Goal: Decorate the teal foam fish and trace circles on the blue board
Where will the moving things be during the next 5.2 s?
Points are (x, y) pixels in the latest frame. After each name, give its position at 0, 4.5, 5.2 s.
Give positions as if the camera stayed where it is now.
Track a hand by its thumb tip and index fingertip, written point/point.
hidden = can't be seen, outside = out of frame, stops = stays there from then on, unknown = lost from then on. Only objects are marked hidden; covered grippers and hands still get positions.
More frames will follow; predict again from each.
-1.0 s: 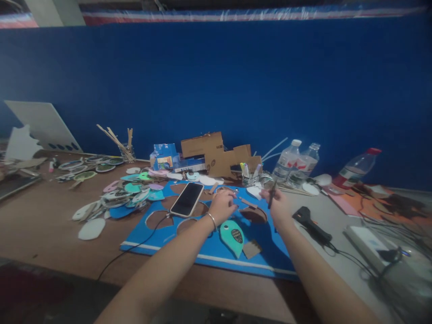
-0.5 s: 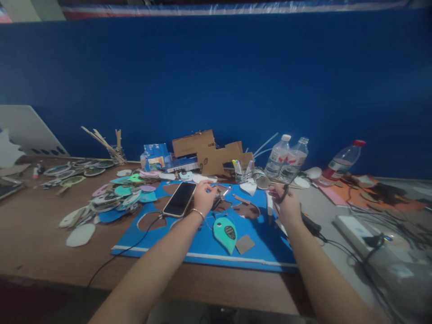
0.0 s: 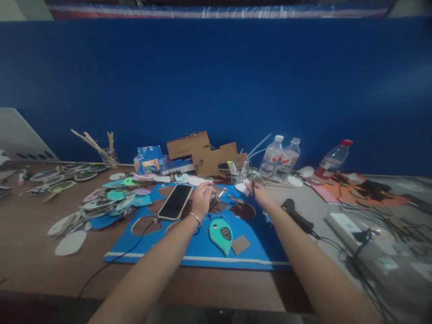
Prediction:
dark-handled scissors: (252, 184) (269, 187) (268, 191)
jagged white paper scrap: (242, 187) (251, 195) (250, 178)
left hand: (211, 188)/(215, 193) outside (227, 196)/(229, 191)
right hand: (246, 184)/(248, 187) (258, 191)/(258, 193) (259, 187)/(260, 189)

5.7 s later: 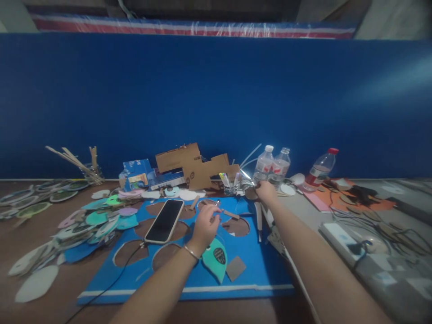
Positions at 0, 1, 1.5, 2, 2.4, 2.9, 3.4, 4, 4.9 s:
dark-handled scissors: (252, 182) (281, 175) (283, 172) (278, 173) (275, 176) (276, 180) (278, 179) (287, 171) (281, 221)
jagged white paper scrap: (243, 181) (263, 181) (263, 179) (260, 182) (259, 184) (260, 183) (260, 182) (264, 181) (257, 205)
left hand: (216, 215)/(221, 214) (217, 215)/(222, 214) (219, 215)/(221, 214) (219, 213)/(221, 216) (214, 209)/(216, 207) (222, 216)/(222, 220) (199, 199)/(198, 200) (192, 198)/(194, 191) (201, 201)/(202, 195)
right hand: (258, 188)/(257, 188) (272, 177)/(273, 179) (278, 177)/(278, 179) (278, 180)/(276, 178) (276, 182)/(275, 179) (277, 186)/(276, 183) (278, 183)/(277, 181) (286, 175)/(285, 174) (288, 225)/(286, 227)

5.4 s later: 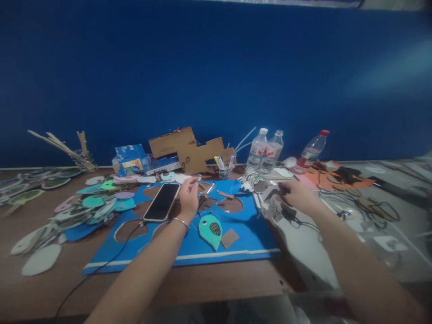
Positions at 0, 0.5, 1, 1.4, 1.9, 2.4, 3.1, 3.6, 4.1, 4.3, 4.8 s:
dark-handled scissors: (281, 185) (238, 191) (228, 201) (225, 201) (224, 201) (222, 200) (223, 201) (224, 201) stops
small patterned paper piece: (271, 202) (220, 196) (201, 184) (201, 185) (201, 187) (202, 187) (203, 188) (206, 187) (210, 186) (209, 186) (203, 181)
left hand: (196, 183)/(198, 180) (222, 197)/(221, 196) (205, 185)/(202, 181) stops
right hand: (276, 196)/(280, 197) (228, 189)/(232, 192) (220, 202)/(219, 204) (219, 204)/(224, 211) (219, 207)/(226, 217) (219, 208)/(227, 218) (218, 207)/(225, 217) stops

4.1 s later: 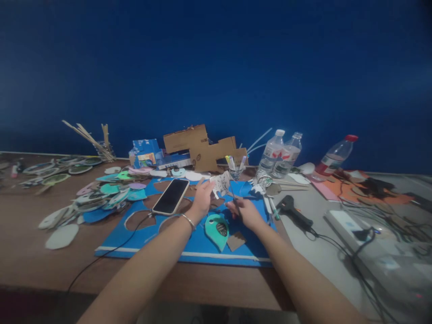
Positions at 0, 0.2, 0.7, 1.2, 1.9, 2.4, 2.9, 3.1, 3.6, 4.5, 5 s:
small patterned paper piece: (220, 184) (219, 184) (213, 178) (218, 181) (219, 181) (218, 180) (219, 181) (218, 180) (212, 177) (218, 179) (218, 179)
left hand: (215, 181)/(217, 184) (216, 183)/(217, 184) (216, 182)/(213, 177) (219, 185)/(216, 179) (220, 186)/(217, 179) (219, 185)/(220, 188) (222, 187)/(221, 192) (222, 186)/(221, 191) (216, 183)/(217, 182) (219, 186)/(219, 190) (219, 186)/(219, 190)

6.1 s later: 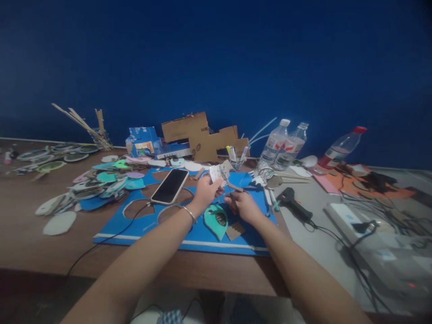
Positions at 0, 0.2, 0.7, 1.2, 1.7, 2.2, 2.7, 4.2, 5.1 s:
dark-handled scissors: (230, 195) (230, 196) (230, 197) (229, 194) (229, 194) (228, 194) (232, 190) (236, 190) (253, 185)
small patterned paper piece: (220, 172) (220, 172) (215, 163) (216, 164) (216, 164) (216, 164) (220, 167) (214, 164) (225, 174)
left hand: (223, 179)/(222, 184) (223, 178)/(222, 184) (213, 170)/(210, 173) (213, 170)/(212, 172) (215, 172)/(213, 172) (215, 173)/(212, 172) (219, 175)/(216, 174) (217, 172)/(211, 173) (228, 182)/(225, 180)
right hand: (224, 198)/(232, 209) (225, 198)/(232, 209) (225, 200)/(230, 209) (226, 200)/(232, 210) (225, 201)/(231, 209) (225, 200)/(232, 209) (229, 196)/(236, 208) (233, 203)/(238, 207) (237, 187)/(238, 190)

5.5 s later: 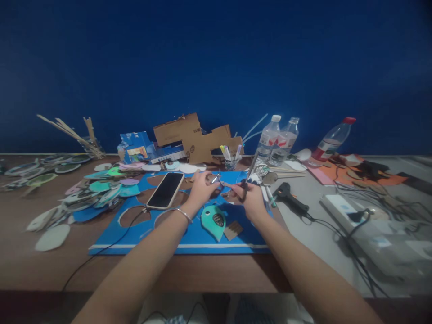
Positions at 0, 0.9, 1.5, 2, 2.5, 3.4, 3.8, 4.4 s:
dark-handled scissors: (247, 183) (231, 188) (225, 191) stops
small patterned paper piece: (220, 178) (221, 189) (224, 189) stops
right hand: (232, 186)/(235, 190) (224, 193)/(228, 203) (218, 198)/(224, 209) (218, 198)/(225, 210) (218, 197)/(227, 211) stops

